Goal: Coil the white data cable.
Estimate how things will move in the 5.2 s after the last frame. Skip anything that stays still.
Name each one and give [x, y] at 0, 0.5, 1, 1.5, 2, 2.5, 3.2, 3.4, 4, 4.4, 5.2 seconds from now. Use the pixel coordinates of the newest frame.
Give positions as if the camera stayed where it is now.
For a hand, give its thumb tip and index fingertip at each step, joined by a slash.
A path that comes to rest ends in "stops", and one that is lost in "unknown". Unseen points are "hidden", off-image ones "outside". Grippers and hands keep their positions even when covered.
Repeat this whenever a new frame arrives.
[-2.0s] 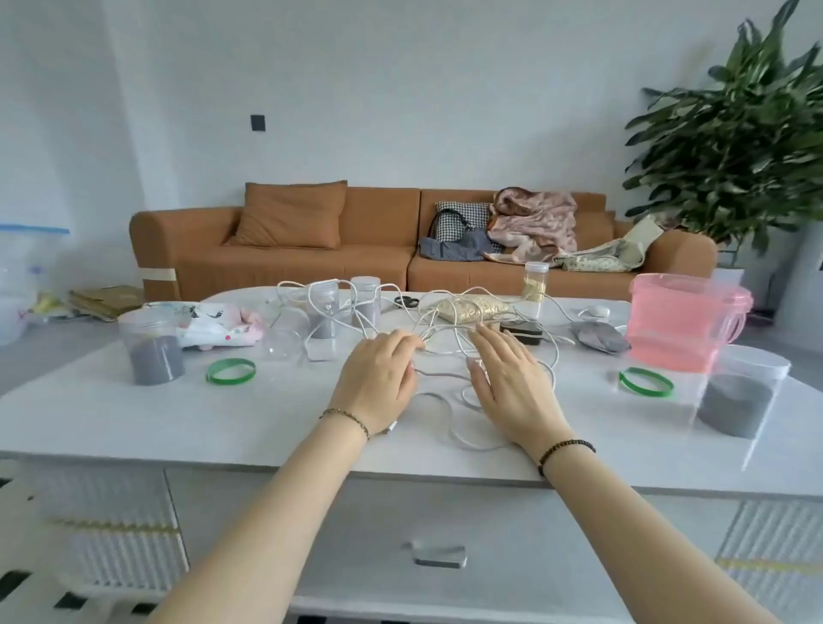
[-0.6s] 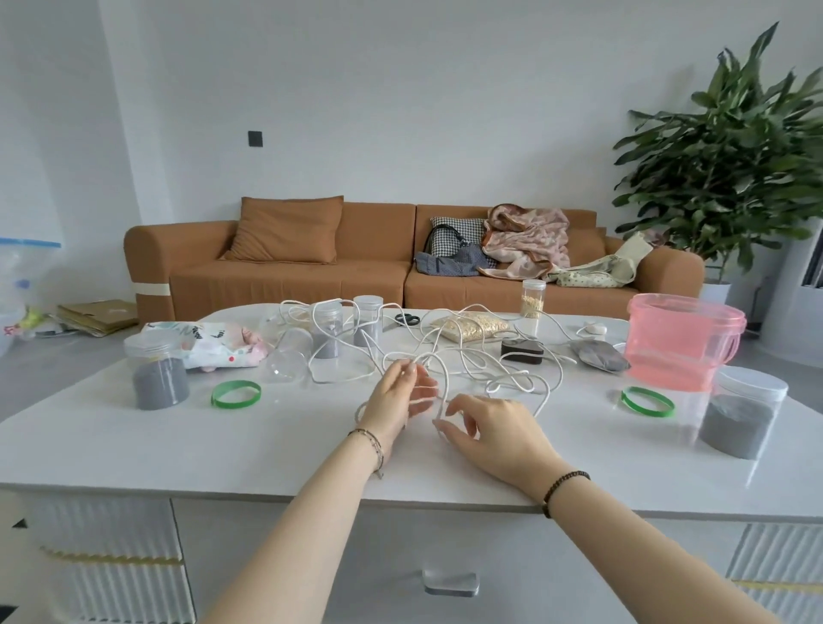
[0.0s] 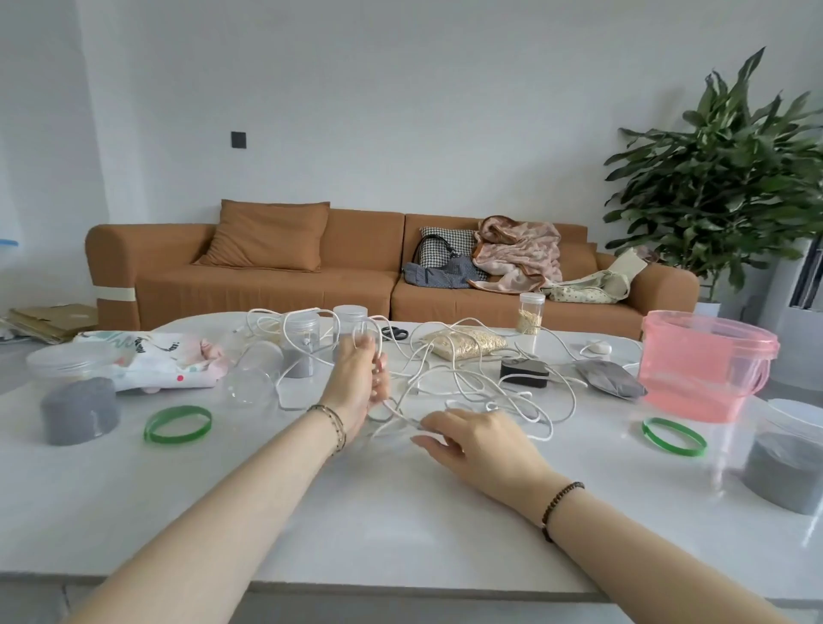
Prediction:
white data cable: [418, 380] [410, 378] [431, 377] [437, 380] [436, 371] [438, 369] [442, 373] [433, 370] [419, 376] [426, 375] [447, 373]
left hand: [371, 335]/[373, 348] [380, 323]/[375, 325] [417, 345]/[420, 350] [448, 354]/[456, 383] [420, 339]/[417, 367] [392, 323]/[395, 353] [415, 333]/[408, 367] [413, 332]/[408, 366] [347, 315]/[360, 338] [320, 313]/[339, 336] [425, 347]/[420, 376]
right hand: [419, 437]/[423, 432] [450, 371]/[449, 373] [459, 360]/[460, 358] [457, 362]/[459, 367] [467, 355]/[477, 338] [514, 327]/[505, 345] [455, 361]/[444, 340] [433, 384]/[433, 344] [445, 373]/[454, 391] [534, 331]/[529, 359] [496, 364]/[488, 315]

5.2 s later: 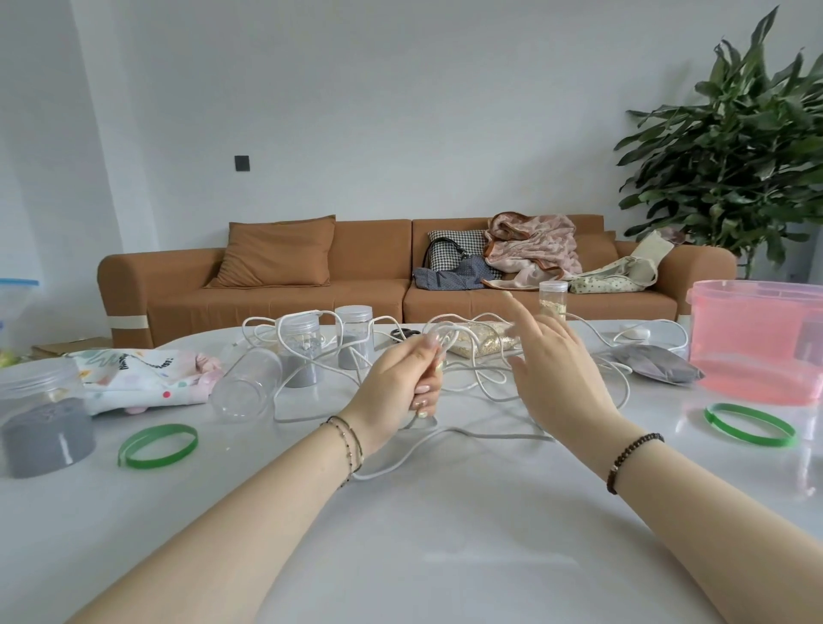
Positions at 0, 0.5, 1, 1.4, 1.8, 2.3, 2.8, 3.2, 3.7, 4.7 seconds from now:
white data cable: [463, 364] [466, 362] [433, 360] [445, 362] [449, 365] [423, 374] [429, 371] [430, 370] [430, 366] [452, 374]
left hand: [434, 334]/[431, 369] [416, 314]/[411, 355] [384, 310]/[391, 337] [407, 327]/[426, 336] [420, 326]/[436, 339] [392, 324]/[391, 327] [423, 338]/[428, 339] [428, 346]/[423, 350] [430, 349]/[431, 354] [461, 361]/[467, 382]
right hand: [521, 352]/[506, 295] [499, 365]/[493, 321] [460, 365]/[456, 373] [453, 385]/[458, 385] [464, 386]/[463, 387] [458, 368]/[469, 382] [460, 364]/[464, 382] [455, 372]/[452, 387] [449, 385]/[469, 386] [518, 309]/[515, 326]

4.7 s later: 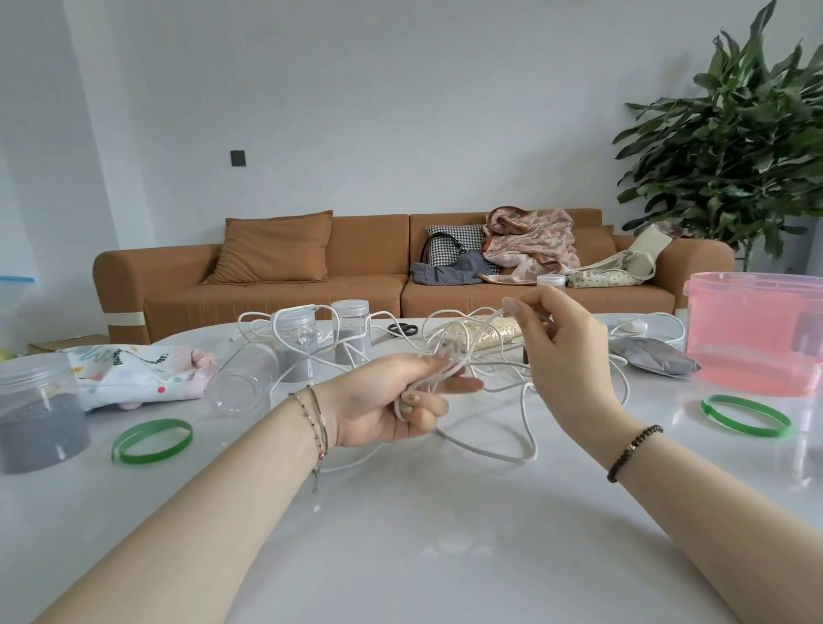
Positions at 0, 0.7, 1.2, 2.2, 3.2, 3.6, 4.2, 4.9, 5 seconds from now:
white data cable: [447, 367] [463, 375] [450, 366] [430, 357] [414, 370] [433, 375] [432, 375] [459, 377] [463, 374]
left hand: [457, 354]/[462, 375] [490, 390]/[465, 408] [452, 346]/[449, 377] [460, 337]/[445, 354] [419, 318]/[417, 344] [467, 357]/[451, 368] [479, 373]/[464, 378] [482, 360]/[470, 383] [478, 350]/[474, 377]
right hand: [513, 301]/[511, 318] [492, 329]/[496, 342] [506, 315]/[496, 323] [449, 370]/[452, 388] [488, 336]/[456, 322] [485, 343]/[445, 314] [464, 362]/[440, 340] [489, 354]/[470, 344] [492, 350]/[476, 341]

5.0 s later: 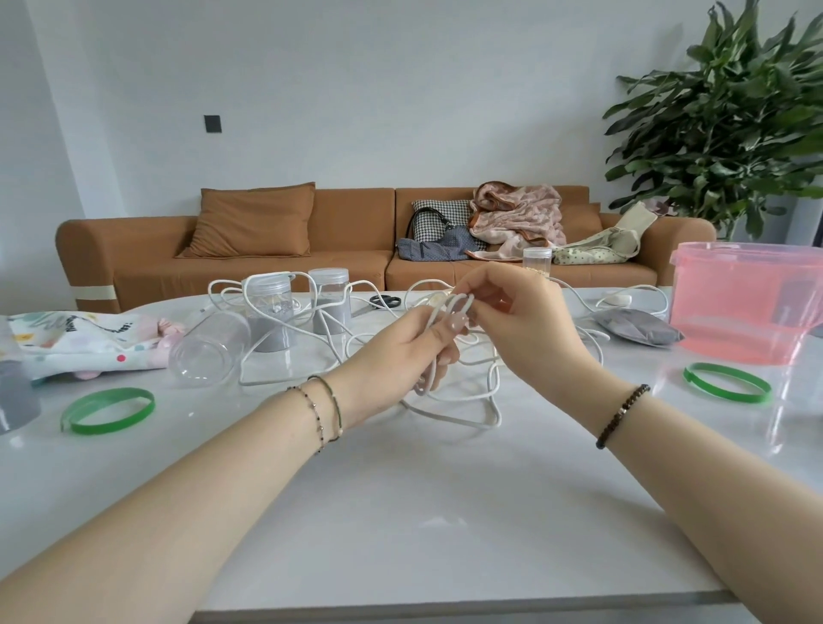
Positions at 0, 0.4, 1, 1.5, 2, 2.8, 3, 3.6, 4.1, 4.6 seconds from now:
white data cable: [444, 337] [393, 319] [355, 329] [376, 329] [402, 335] [428, 342] [431, 340] [447, 346] [417, 314] [351, 310]
left hand: [460, 312]/[455, 340] [380, 258]/[405, 282] [315, 265]/[338, 273] [357, 263]/[381, 280] [407, 287]/[430, 315] [435, 310]/[440, 347] [438, 315]/[440, 348] [459, 322]/[454, 367] [417, 286]/[417, 319] [317, 253]/[340, 278]
right hand: [475, 313]/[458, 303] [419, 337]/[431, 290] [423, 345]/[435, 347] [420, 377]/[448, 357] [439, 317]/[452, 315] [445, 302]/[457, 306] [442, 300]/[485, 303] [463, 286]/[470, 296] [464, 287]/[469, 312] [457, 306]/[459, 330]

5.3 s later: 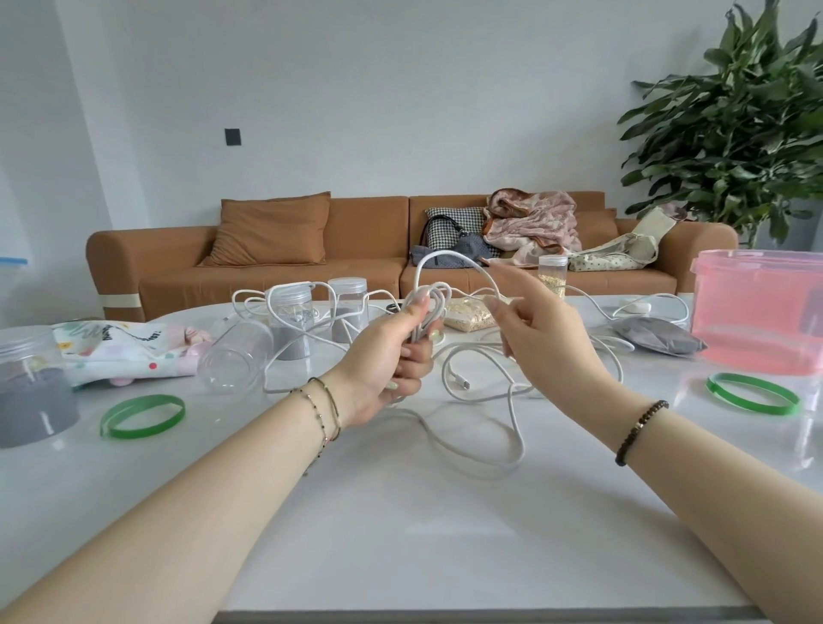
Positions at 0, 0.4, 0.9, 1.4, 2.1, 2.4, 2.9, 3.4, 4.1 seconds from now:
white data cable: [431, 322] [445, 329] [399, 324] [419, 321] [349, 323] [368, 339] [406, 341] [422, 356] [420, 342]
left hand: [430, 292]/[430, 336] [443, 305]/[436, 363] [395, 279]/[412, 321] [422, 284]/[450, 313] [293, 263]/[322, 288] [336, 263]/[345, 294] [419, 301]/[451, 333] [442, 326]/[450, 355] [413, 298]/[421, 357]
right hand: [490, 297]/[485, 270] [499, 312]/[504, 251] [467, 330]/[453, 321] [461, 349]/[446, 343] [450, 339]/[455, 372] [455, 343]/[451, 362] [469, 311]/[460, 321] [450, 336]/[459, 345] [466, 331]/[480, 350]

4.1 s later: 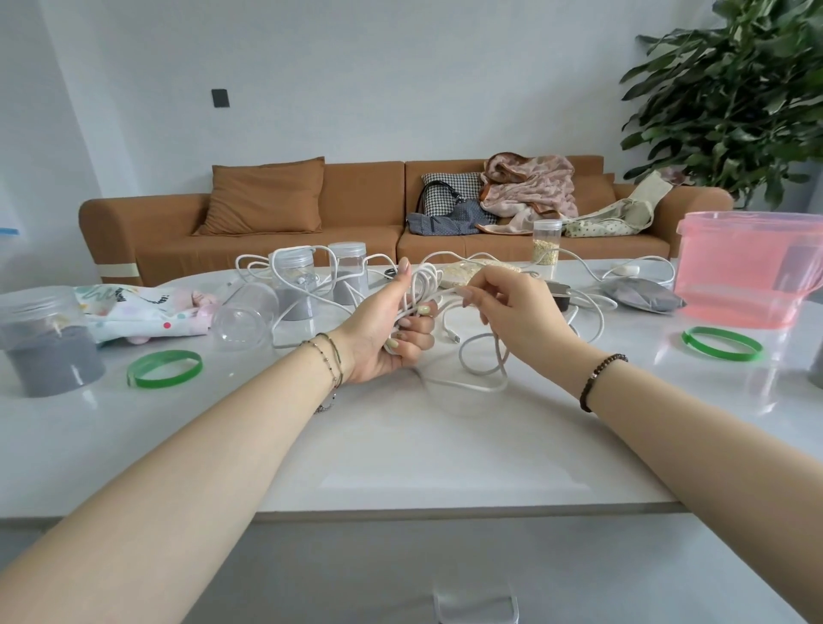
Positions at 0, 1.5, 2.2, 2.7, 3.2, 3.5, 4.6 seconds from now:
white data cable: [418, 299] [430, 289] [395, 280] [402, 289] [345, 285] [336, 281] [425, 310]
left hand: [411, 257]/[419, 311] [446, 268]/[452, 290] [411, 247]/[432, 253] [400, 248]/[414, 274] [316, 237]/[332, 266] [308, 239]/[324, 257] [445, 292]/[451, 311]
right hand: [461, 288]/[474, 305] [445, 293]/[447, 320] [453, 300]/[452, 320] [440, 307]/[449, 334] [431, 326]/[437, 345] [437, 335]/[449, 352] [450, 290]/[466, 297]

